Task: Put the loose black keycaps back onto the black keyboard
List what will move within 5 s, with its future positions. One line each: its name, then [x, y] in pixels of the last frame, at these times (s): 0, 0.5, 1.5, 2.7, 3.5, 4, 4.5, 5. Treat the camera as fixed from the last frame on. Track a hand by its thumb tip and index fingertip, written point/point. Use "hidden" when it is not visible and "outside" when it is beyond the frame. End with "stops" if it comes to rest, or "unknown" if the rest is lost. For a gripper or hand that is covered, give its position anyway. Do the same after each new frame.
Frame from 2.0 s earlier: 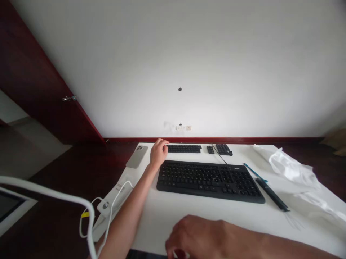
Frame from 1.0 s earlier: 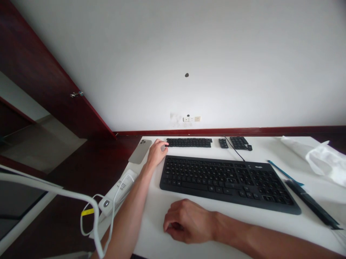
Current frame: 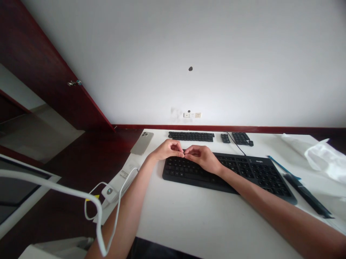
black keycap: [184, 151] [172, 157] [169, 162] [169, 163] [169, 164] hidden hidden hidden
left hand: [185, 157]/[181, 154] [171, 135]/[170, 141] [174, 139]/[172, 144] [175, 138]/[173, 144] [175, 139]/[173, 144] [175, 140]/[173, 144] [171, 137]/[169, 143] [170, 136]/[168, 142]
right hand: [185, 156]/[185, 156] [175, 159]/[171, 157] [172, 164]/[168, 163] [173, 163]/[168, 163] [172, 163]/[167, 164] [174, 165]/[172, 168] [173, 166]/[172, 170] [176, 168]/[171, 167]

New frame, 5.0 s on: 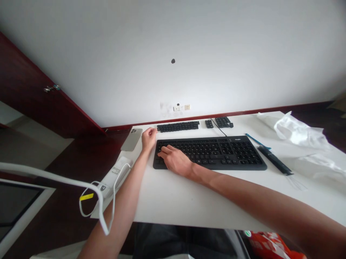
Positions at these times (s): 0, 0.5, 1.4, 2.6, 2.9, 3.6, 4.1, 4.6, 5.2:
black keycap: hidden hidden [159, 132] [167, 135] [168, 137] [167, 145] [163, 151] [163, 152] [162, 154]
left hand: [156, 130]/[156, 135] [158, 130]/[158, 136] [159, 134]/[162, 131] [167, 138]/[167, 130] [169, 140]/[168, 132] [162, 130]/[162, 132] stops
right hand: [165, 158]/[161, 158] [160, 163]/[157, 163] [159, 164]/[156, 163] [171, 140]/[164, 136] [171, 140]/[168, 141] [170, 145]/[167, 144] [168, 152]/[162, 151] [167, 153]/[162, 154] [165, 153]/[163, 155]

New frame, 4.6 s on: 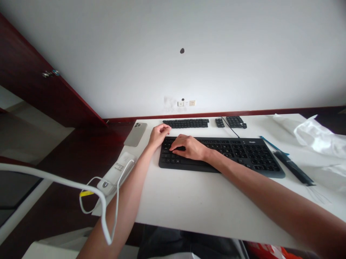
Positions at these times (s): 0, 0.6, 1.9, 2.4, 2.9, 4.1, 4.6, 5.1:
black keycap: hidden hidden hidden [171, 128] [167, 132] [178, 135] [175, 139] [174, 141]
left hand: [171, 129]/[171, 130] [169, 128]/[169, 130] [168, 126]/[171, 130] [169, 126]/[171, 128] [166, 130]/[166, 128] [179, 134]/[174, 134] [162, 121]/[166, 131] [163, 122]/[167, 132]
right hand: [175, 152]/[170, 153] [173, 153]/[170, 154] [176, 153]/[173, 153] [176, 152]/[172, 153] [176, 152]/[172, 153] [179, 137]/[178, 135] [179, 142]/[174, 139] [177, 144]/[172, 140]

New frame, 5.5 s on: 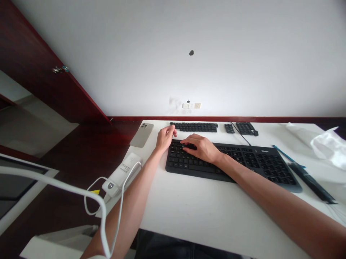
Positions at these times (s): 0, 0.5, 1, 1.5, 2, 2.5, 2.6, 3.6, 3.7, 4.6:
black keycap: [182, 145] [183, 150] [185, 148] [187, 146] [187, 147] [183, 156] stops
right hand: [185, 148]/[180, 144] [182, 154]/[186, 147] [188, 150]/[184, 149] [190, 148]/[186, 146] [188, 151]/[186, 147] [185, 157]/[182, 157] [186, 157]/[182, 157] [187, 156]/[185, 161] stops

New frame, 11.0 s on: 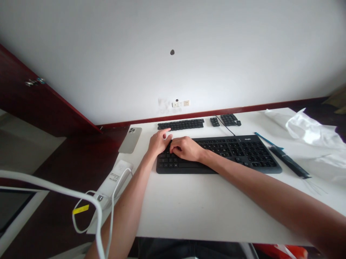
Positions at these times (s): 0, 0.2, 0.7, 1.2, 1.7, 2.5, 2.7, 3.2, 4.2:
black keycap: hidden [168, 134] [166, 135] [170, 135] [171, 135] [174, 132] stops
right hand: [176, 149]/[172, 154] [176, 149]/[172, 154] [177, 148]/[172, 154] [177, 144]/[172, 149] [177, 140]/[171, 137] [178, 135]/[175, 134] [177, 133]/[175, 134] [178, 132]/[176, 132] [178, 136]/[174, 131]

